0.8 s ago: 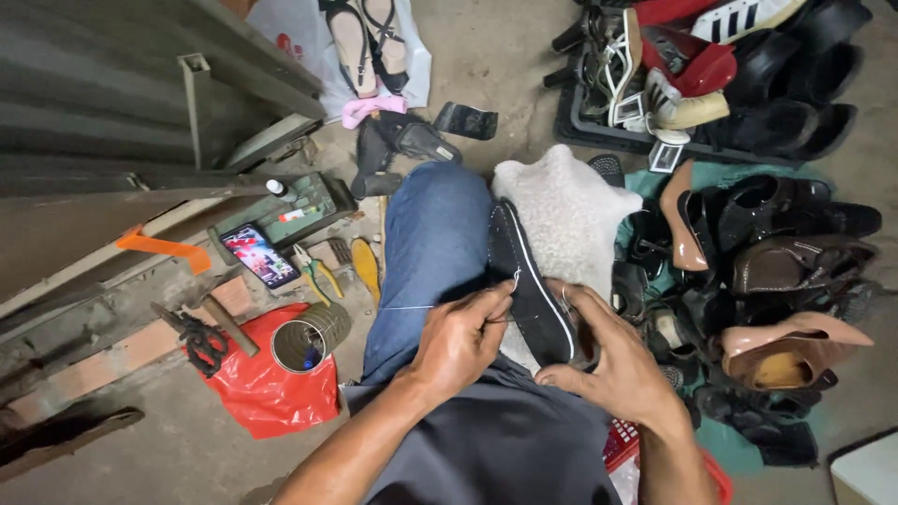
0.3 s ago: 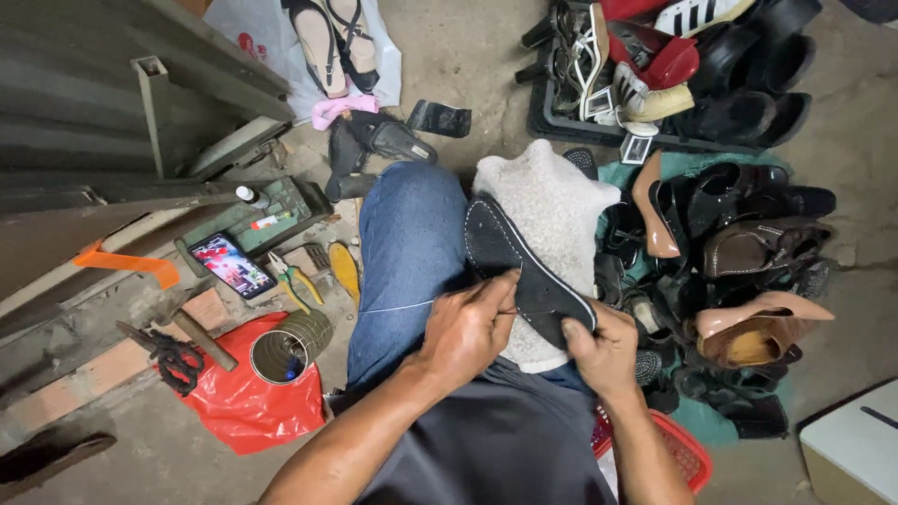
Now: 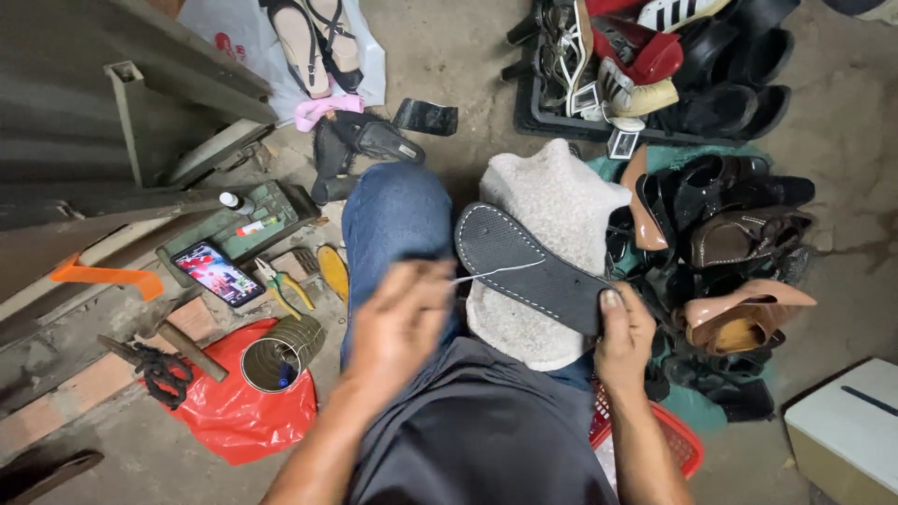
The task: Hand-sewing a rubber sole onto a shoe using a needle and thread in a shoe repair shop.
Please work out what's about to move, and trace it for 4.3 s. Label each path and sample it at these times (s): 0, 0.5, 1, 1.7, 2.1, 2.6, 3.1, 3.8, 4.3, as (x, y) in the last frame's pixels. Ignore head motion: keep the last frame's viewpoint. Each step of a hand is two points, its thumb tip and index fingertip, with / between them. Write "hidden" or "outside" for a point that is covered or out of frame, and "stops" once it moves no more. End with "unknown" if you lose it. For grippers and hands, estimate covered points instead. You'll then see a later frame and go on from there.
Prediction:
black rubber-soled sandal with white stitching: (536, 269) (549, 267) (562, 264) (562, 259) (551, 255) (546, 251) (535, 254) (541, 266) (545, 276)
metal stitching needle: (457, 281) hidden hidden hidden hidden hidden (428, 235) (514, 278) (540, 281)
left hand: (436, 297)/(449, 287) (223, 319)/(222, 300) (223, 283)/(165, 257) (189, 283)/(171, 259) (250, 312)/(247, 306) (316, 256)/(322, 241) (415, 272)/(416, 246) (478, 322)/(493, 297) (505, 314)/(528, 296)
right hand: (612, 293)/(592, 307) (637, 286)/(624, 309) (644, 284)/(633, 308) (641, 278)/(633, 304) (632, 269)/(624, 300) (627, 275)/(612, 297) (593, 291)/(592, 295) (591, 295)/(604, 292) (583, 300)/(598, 298)

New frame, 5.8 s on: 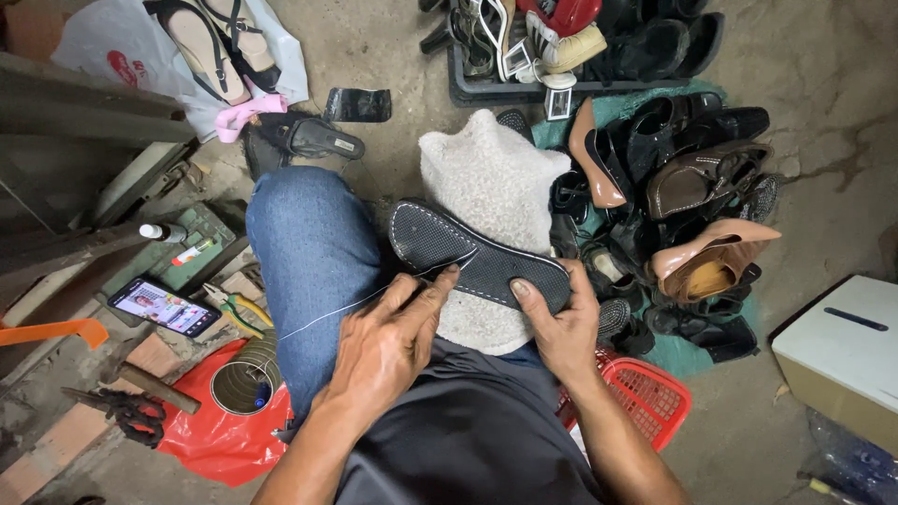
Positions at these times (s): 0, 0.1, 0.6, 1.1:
black rubber-soled sandal with white stitching: (474, 258) (472, 258) (448, 287) (432, 290)
metal stitching needle: (463, 264) (459, 263) (427, 281) (413, 282)
left hand: (431, 299)/(458, 280) (425, 301)/(453, 281) (378, 321)/(416, 285) (383, 308)/(401, 277)
right hand: (512, 286)/(533, 272) (507, 292)/(529, 272) (456, 342)/(473, 297) (513, 308)/(514, 294)

